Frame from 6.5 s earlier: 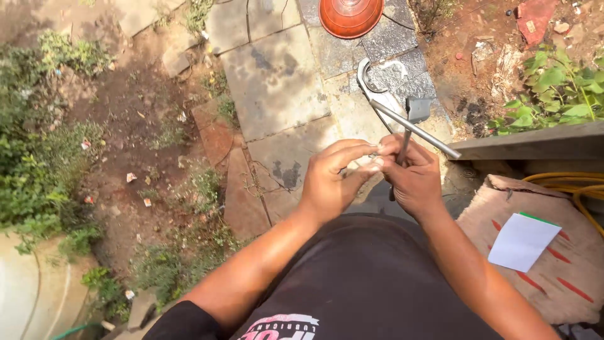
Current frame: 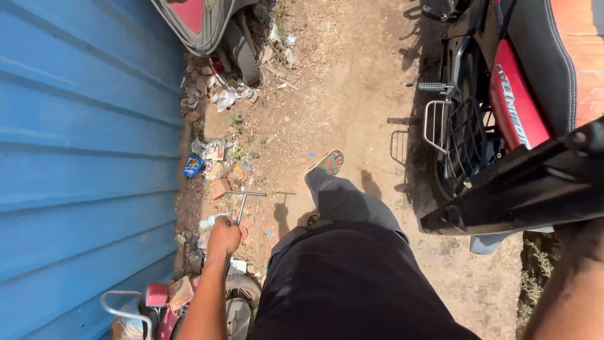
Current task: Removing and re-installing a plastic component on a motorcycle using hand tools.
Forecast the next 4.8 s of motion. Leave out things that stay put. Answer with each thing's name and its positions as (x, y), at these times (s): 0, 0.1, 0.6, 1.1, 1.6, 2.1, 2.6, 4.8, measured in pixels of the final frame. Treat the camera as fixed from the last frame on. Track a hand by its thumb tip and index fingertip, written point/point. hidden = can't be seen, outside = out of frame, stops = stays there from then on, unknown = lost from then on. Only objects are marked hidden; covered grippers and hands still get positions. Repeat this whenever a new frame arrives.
metal T-handle socket wrench: (240, 213) (232, 193) (268, 66) outside (377, 66) (359, 118) stops
black plastic chain cover: (528, 189) (532, 118) (456, 41) (413, 80) (340, 161) (365, 152) (375, 145) (385, 156)
left hand: (234, 218)/(228, 221) (229, 187)/(224, 193) (282, 42)/(275, 51) outside (388, 52)/(391, 49) (366, 104)/(371, 110) (376, 105)/(377, 100) (371, 132)/(385, 137)
right hand: outside/(583, 166) (553, 153)/(531, 149) (497, 56)/(465, 63) (426, 97)/(413, 102) (364, 140)/(354, 146) (375, 143)/(366, 147) (385, 135)/(376, 140) unknown

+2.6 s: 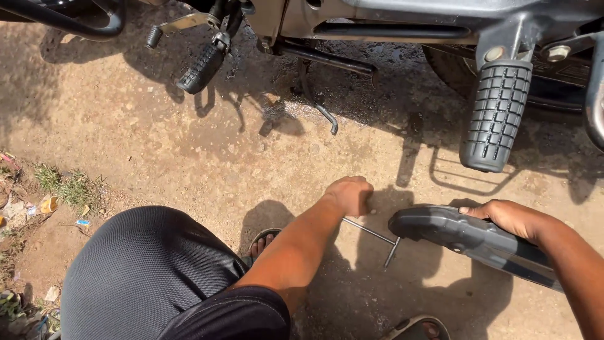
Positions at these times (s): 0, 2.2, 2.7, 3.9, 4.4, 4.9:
black plastic chain cover: (486, 243) outside (505, 164) (476, 113) (487, 120) (501, 120)
left hand: (375, 212)/(361, 206) (496, 283)/(495, 227) (447, 173)/(454, 121) (416, 72)/(413, 77) (416, 63)/(417, 63) (417, 69)/(415, 77)

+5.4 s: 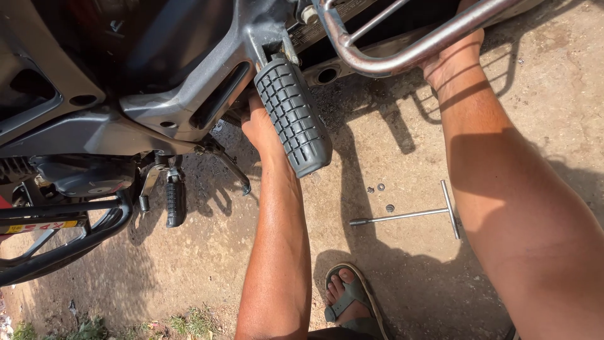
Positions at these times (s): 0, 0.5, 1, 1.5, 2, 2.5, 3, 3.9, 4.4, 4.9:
black plastic chain cover: (387, 47) (379, 52) (374, 61) (355, 65) (361, 65) (336, 49) (345, 37) outside outside (360, 0)
left hand: (254, 86)/(271, 86) (255, 85)/(263, 81) (253, 88)/(259, 86) (223, 109)/(229, 107) (222, 106)/(230, 106) (232, 107)/(226, 105) (243, 96)/(235, 89) outside outside outside
right hand: (476, 10)/(441, 19) (475, 14)/(439, 19) (469, 12)/(433, 13) (429, 15)/(399, 29) (418, 24)/(399, 42) (417, 2)/(399, 2) outside outside outside outside

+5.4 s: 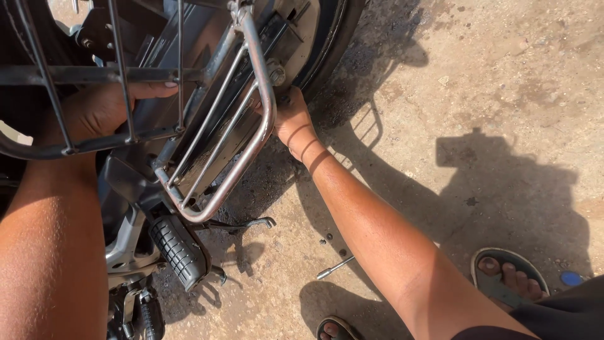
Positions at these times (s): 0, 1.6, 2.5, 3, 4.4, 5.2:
black plastic chain cover: (241, 127) (235, 125) hidden hidden (265, 104) (256, 110)
small dark bolt: (343, 252) (343, 252) (343, 252) (343, 252) (305, 62) (305, 60)
left hand: (171, 88)/(165, 88) (155, 84)/(156, 83) (198, 191)/(204, 168) (204, 183)/(213, 169) (174, 168)/(204, 139) (172, 172)/(207, 140)
right hand: (256, 105)/(277, 91) (252, 107)/(257, 104) unknown

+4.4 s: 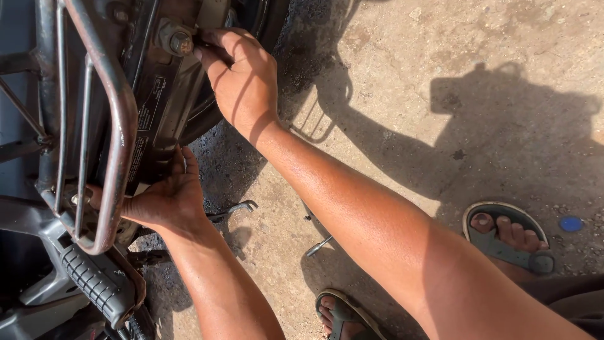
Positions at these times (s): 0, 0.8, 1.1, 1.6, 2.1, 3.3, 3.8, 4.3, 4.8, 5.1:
black plastic chain cover: (184, 99) (174, 108) (175, 108) (175, 108) (170, 132) (169, 118) (176, 135) (172, 105) (169, 117) (179, 112)
left hand: (84, 196)/(132, 148) (86, 200)/(136, 148) (88, 198)/(136, 150) (97, 201)/(146, 154) (109, 197)/(124, 165) (123, 173)/(144, 161) (127, 163)/(145, 143) (129, 171)/(142, 154) (133, 178)/(153, 158) (135, 179)/(152, 158)
right hand: (201, 49)/(203, 37) (200, 52)/(201, 45) (194, 56)/(198, 48) (190, 57)/(191, 44) (203, 33)/(194, 59) (197, 43)/(206, 49) (200, 29)/(202, 42) (199, 30)/(200, 56) (197, 68)/(200, 77) (220, 48)/(215, 63)

